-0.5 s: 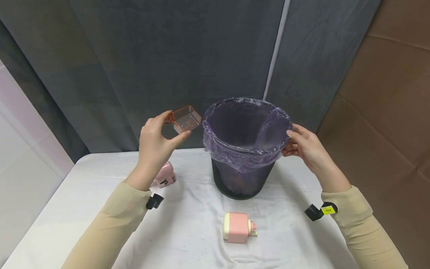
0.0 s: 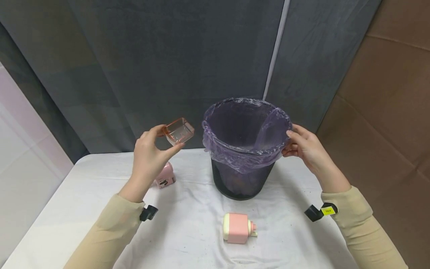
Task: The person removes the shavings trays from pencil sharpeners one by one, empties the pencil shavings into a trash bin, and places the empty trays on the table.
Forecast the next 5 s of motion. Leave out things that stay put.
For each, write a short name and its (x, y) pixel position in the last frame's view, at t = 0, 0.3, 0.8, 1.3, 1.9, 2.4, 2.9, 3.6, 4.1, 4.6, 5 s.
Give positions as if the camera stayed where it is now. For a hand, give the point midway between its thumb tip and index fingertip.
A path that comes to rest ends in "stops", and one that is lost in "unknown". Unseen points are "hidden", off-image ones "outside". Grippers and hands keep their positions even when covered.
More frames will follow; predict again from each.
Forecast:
empty clear pink shavings tray: (179, 132) (178, 141) (175, 154) (176, 165) (180, 176) (181, 183) (183, 188) (184, 193) (183, 196) stops
left hand: (166, 137) (165, 147) (161, 160) (163, 171) (167, 183) (169, 188) (170, 192) (170, 197) (170, 200) stops

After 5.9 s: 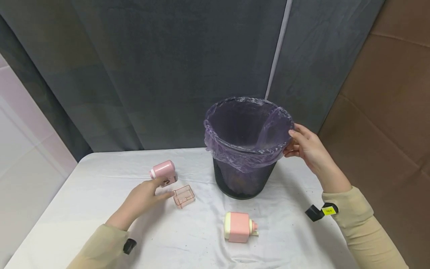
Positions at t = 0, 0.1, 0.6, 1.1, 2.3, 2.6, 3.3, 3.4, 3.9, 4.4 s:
left hand: (162, 187) (159, 185) (149, 170) (150, 167) (154, 170) (154, 170) (152, 169) (153, 169) (156, 170) (159, 171)

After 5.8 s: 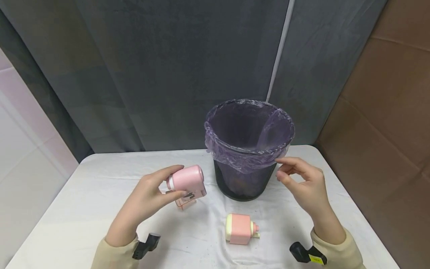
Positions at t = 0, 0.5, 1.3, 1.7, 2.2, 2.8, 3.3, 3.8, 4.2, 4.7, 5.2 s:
pink pencil sharpener with white crank: (188, 184) (195, 187) (208, 193) (212, 196) (215, 199) stops
left hand: (175, 180) (182, 184) (194, 190) (199, 193) (202, 197) (204, 199) stops
right hand: (267, 166) (250, 180) (227, 193) (223, 197) (220, 202) (223, 205) stops

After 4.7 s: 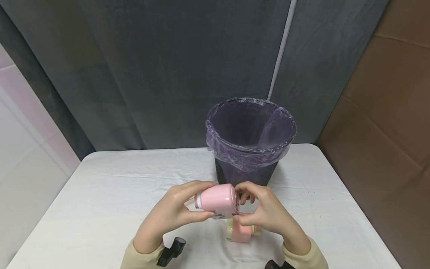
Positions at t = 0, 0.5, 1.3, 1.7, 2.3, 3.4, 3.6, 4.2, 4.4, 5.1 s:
pink pencil sharpener with white crank: (218, 200) (217, 201) (215, 202) (213, 202) (203, 194) (198, 198) (197, 202) (196, 213) (196, 214) (196, 220)
clear pink tray full of pencil shavings: (237, 203) (236, 203) (236, 204) (235, 203) (234, 197) (239, 192) stops
left hand: (206, 200) (205, 200) (203, 201) (200, 200) (191, 193) (186, 197) (186, 202) (185, 211) (186, 213) (185, 218)
right hand: (225, 204) (226, 204) (226, 203) (227, 203) (235, 197) (238, 193) stops

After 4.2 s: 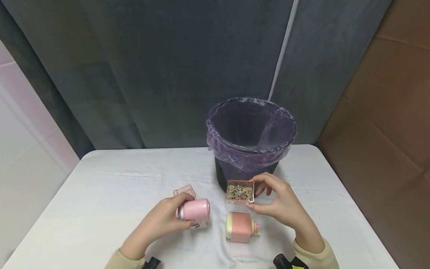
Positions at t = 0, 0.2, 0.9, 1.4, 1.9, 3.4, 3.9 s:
pink pencil sharpener with white crank: (196, 212) (196, 214) (196, 219) stops
clear pink tray full of pencil shavings: (240, 192) (240, 192) (241, 190) (243, 187) (249, 182) (275, 140) (276, 131)
left hand: (185, 211) (185, 213) (185, 218) (185, 220) (185, 219) (198, 147) (204, 136)
right hand: (239, 193) (239, 193) (240, 192) (243, 190) (249, 185) (276, 146) (274, 136)

